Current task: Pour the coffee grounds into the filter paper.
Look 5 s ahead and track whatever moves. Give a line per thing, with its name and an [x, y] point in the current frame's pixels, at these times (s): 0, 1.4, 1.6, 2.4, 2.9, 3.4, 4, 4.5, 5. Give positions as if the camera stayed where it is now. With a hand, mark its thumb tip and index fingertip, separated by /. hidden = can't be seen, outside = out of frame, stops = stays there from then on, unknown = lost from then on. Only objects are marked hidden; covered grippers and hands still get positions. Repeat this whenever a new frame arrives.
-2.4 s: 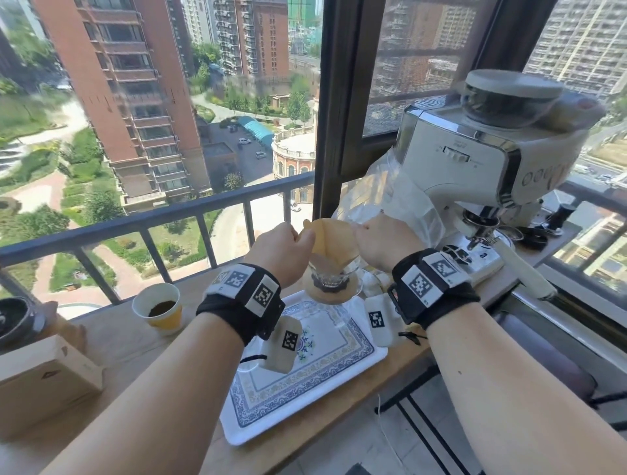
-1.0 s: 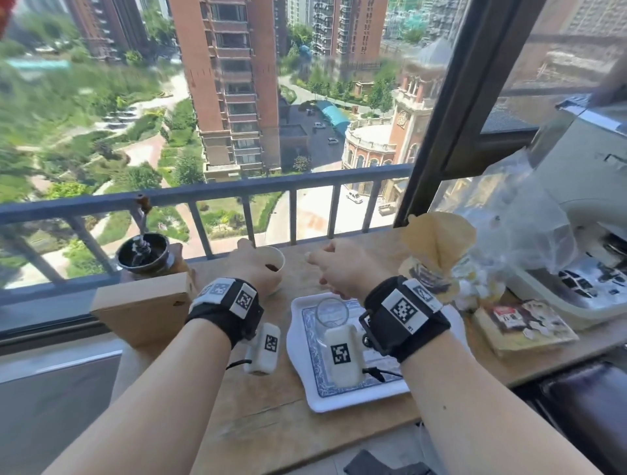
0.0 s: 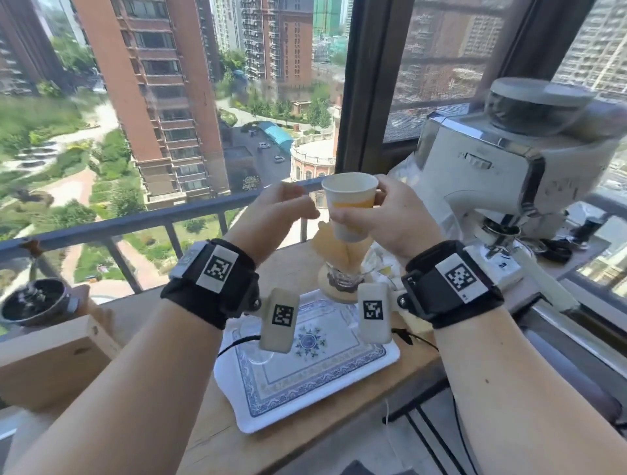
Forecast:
yellow paper cup: [351, 204] [356, 216] [357, 216] [348, 229] [351, 230] [346, 231] [348, 229] stops
brown cone filter paper: [339, 249] [322, 245] [322, 247] [316, 247] [318, 248] [316, 246] [319, 243] stops
left hand: [319, 212]/[312, 195] [337, 258]/[328, 223] [335, 262]/[322, 226] [338, 263]/[322, 223] [342, 266]/[325, 224] [344, 265]/[325, 220] [346, 263]/[327, 217] [345, 260]/[326, 215] [341, 259]/[324, 214]
right hand: [329, 211]/[349, 184] [340, 228]/[352, 200] [347, 237]/[360, 195] [350, 248]/[340, 214] [356, 246]/[343, 216] [351, 243]/[335, 214] [355, 242]/[336, 209] [353, 238]/[335, 206] [353, 235]/[335, 209]

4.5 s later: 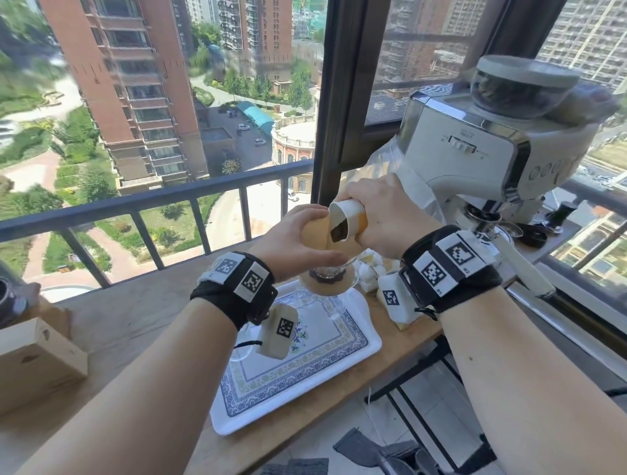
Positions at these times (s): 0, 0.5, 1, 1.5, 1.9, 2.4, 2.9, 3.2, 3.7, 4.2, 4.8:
yellow paper cup: [348, 220] [347, 220] [349, 223] [349, 211] [348, 209] [349, 212] [346, 207] [345, 215] [345, 231] [346, 230] [338, 230]
left hand: [347, 255]/[328, 210] [344, 254]/[326, 209] [346, 255]/[328, 210] [349, 251]/[329, 205] [348, 251]/[329, 204] [347, 250]/[327, 203] [344, 250]/[324, 204] [343, 253]/[323, 207] [345, 268]/[324, 221] [343, 269]/[323, 222] [339, 267]/[319, 221]
right hand: [355, 232]/[337, 200] [355, 230]/[336, 204] [357, 233]/[339, 210] [358, 221]/[341, 197] [358, 220]/[340, 195] [359, 223]/[340, 203] [360, 225]/[339, 193] [361, 226]/[338, 201] [356, 242]/[336, 214] [354, 240]/[334, 213] [346, 238]/[328, 213]

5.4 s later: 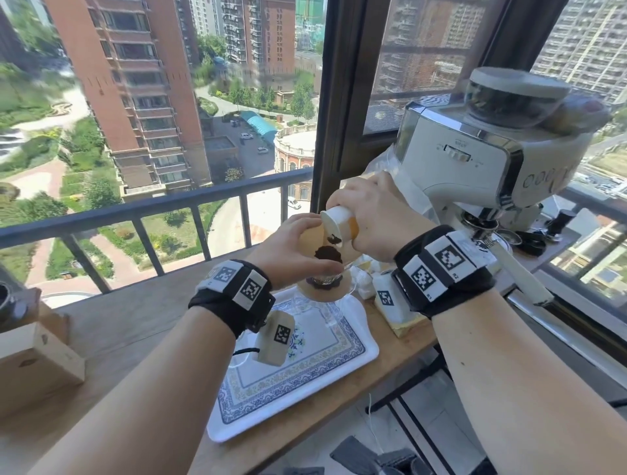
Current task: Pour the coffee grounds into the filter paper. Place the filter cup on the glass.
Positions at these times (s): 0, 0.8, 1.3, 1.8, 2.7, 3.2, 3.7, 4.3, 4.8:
yellow paper cup: [340, 224] [142, 244] [113, 244] [112, 226] [333, 281] [327, 297] [320, 297] [363, 246] [363, 246]
brown cone filter paper: [318, 244] [140, 264] [122, 266] [588, 346] stops
left hand: [338, 263]/[320, 220] [156, 285]/[121, 222] [133, 288]/[99, 226] [132, 283]/[102, 209] [298, 265]/[298, 240] [293, 282]/[301, 279] [295, 270]/[298, 266] [346, 256]/[337, 251] [420, 328]/[406, 284]
right hand: [346, 236]/[324, 208] [162, 246]/[128, 232] [135, 246]/[102, 230] [118, 259]/[127, 223] [312, 289]/[342, 264] [318, 314]/[332, 286] [317, 315]/[340, 285] [389, 226]/[412, 205] [558, 301]/[586, 303]

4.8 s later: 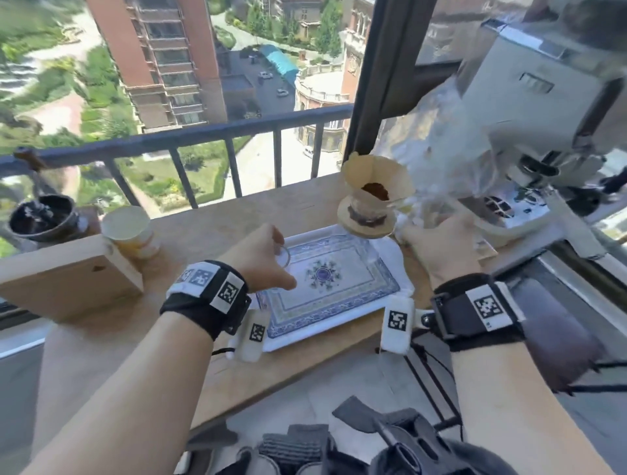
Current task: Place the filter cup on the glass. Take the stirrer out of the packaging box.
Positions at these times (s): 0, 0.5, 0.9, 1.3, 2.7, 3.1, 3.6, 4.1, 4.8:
small printed sugar cube box: [482, 248] [482, 248] [482, 248] [482, 248] [347, 239] [349, 257] [351, 264] [358, 259] [363, 271]
left hand: [296, 282]/[282, 244] [320, 261]/[315, 232] [309, 245]/[304, 216] [326, 233]/[298, 195] [342, 260]/[307, 217] [360, 257]/[319, 208] [355, 265]/[330, 220] [345, 259]/[340, 223] [370, 273]/[337, 227]
right hand: [401, 231]/[422, 228] [369, 247]/[407, 230] [358, 233]/[391, 221] [352, 231]/[384, 216] [368, 234]/[362, 238] [350, 253]/[351, 262] [349, 235]/[345, 222] [358, 241]/[352, 220] [349, 243]/[359, 235]

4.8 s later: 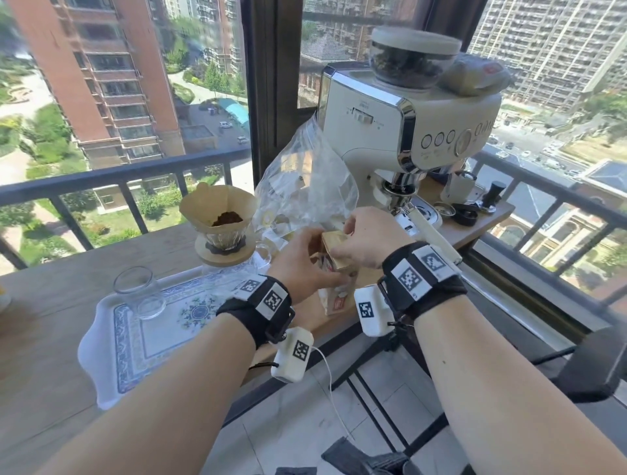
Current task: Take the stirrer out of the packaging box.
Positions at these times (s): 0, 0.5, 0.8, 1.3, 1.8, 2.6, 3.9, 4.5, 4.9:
small printed sugar cube box: [336, 273] [276, 292] [198, 309] [141, 325] [170, 312] [412, 270] [412, 270] [412, 270] [124, 261]
white sugar cube: hidden hidden hidden hidden hidden [358, 218] [311, 244] hidden hidden
left hand: [352, 281]/[327, 236] [299, 281]/[273, 246] [224, 307]/[192, 272] [179, 311]/[129, 292] [211, 295]/[165, 275] [351, 260]/[340, 243] [310, 224]/[309, 229] [311, 235]/[292, 201] [170, 253]/[107, 206]
right hand: [334, 250]/[345, 244] [271, 262]/[282, 248] [185, 255]/[177, 242] [174, 277]/[181, 279] [189, 276]/[199, 274] [354, 219]/[365, 220] [312, 241]/[322, 250] [322, 193]/[322, 194] [136, 225]/[148, 223]

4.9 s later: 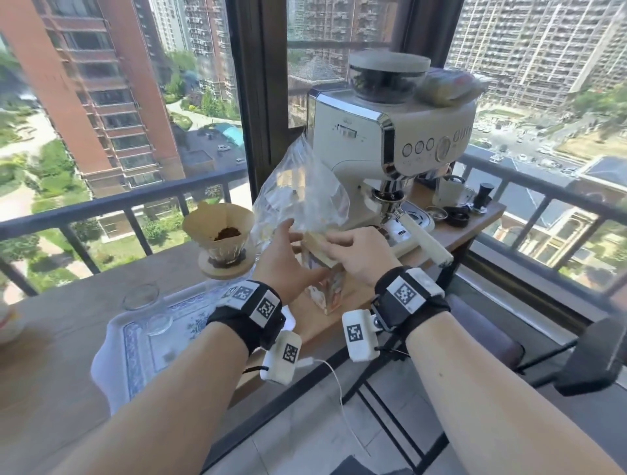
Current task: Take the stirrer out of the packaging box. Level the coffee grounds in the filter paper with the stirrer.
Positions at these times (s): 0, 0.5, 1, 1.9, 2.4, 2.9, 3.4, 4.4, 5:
small printed sugar cube box: [324, 274] [247, 244] [220, 242] [175, 131] [302, 162] [477, 179] outside hidden [307, 210]
left hand: [331, 272]/[293, 220] [263, 242]/[248, 216] [224, 235]/[225, 225] [183, 82]/[190, 73] [312, 141]/[314, 125] [478, 119]/[471, 113] outside outside outside
right hand: [316, 242]/[319, 241] [248, 230]/[256, 223] [220, 225]/[245, 213] [206, 87]/[214, 84] [317, 157]/[324, 138] [486, 186]/[489, 161] [622, 170]/[625, 139] outside outside

